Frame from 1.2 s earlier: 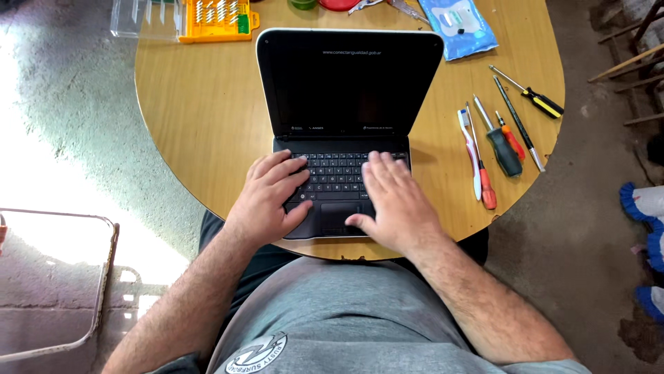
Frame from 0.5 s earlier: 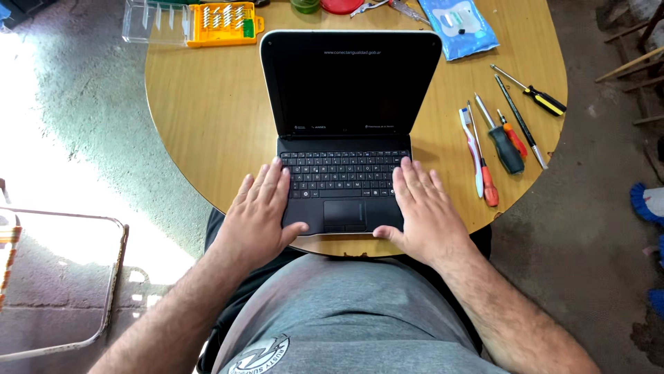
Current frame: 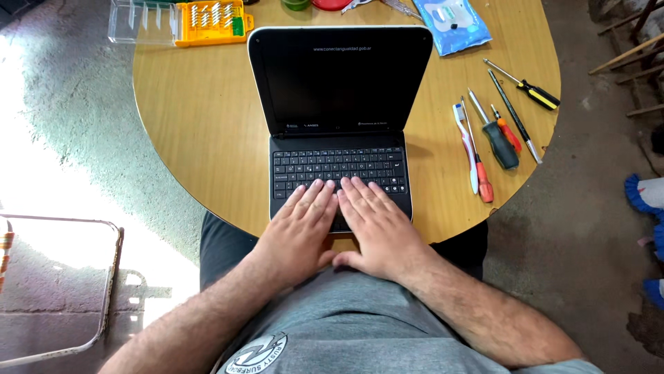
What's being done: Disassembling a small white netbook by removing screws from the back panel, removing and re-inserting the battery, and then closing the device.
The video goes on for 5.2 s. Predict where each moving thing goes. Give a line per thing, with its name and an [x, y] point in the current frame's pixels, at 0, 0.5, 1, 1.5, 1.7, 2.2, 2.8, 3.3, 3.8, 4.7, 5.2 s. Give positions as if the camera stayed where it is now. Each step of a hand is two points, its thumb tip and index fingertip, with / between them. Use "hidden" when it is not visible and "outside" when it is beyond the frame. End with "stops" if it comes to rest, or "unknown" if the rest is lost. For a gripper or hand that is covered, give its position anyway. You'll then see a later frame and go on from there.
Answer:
small white netbook: [338, 133] [338, 133] [338, 133] [338, 133] [338, 133] [338, 133] [341, 178] [340, 182] [299, 142] [389, 186] [356, 185]
left hand: [345, 264]/[333, 198] [323, 253]/[289, 187] [352, 235]/[333, 165] [300, 240]/[274, 181] [294, 235]/[272, 179] [284, 195]/[270, 159] [269, 191]/[268, 160] [309, 233]/[274, 174] [306, 217]/[295, 177] [395, 274]/[414, 191] [331, 246]/[313, 182]
right hand: [334, 272]/[343, 194] [363, 239]/[387, 181] [338, 220]/[341, 164] [379, 252]/[395, 192] [393, 238]/[398, 204] [394, 83]/[425, 11] [385, 209]/[387, 200] [372, 239]/[400, 189] [334, 280]/[338, 173] [489, 256]/[438, 170] [395, 225]/[433, 173]

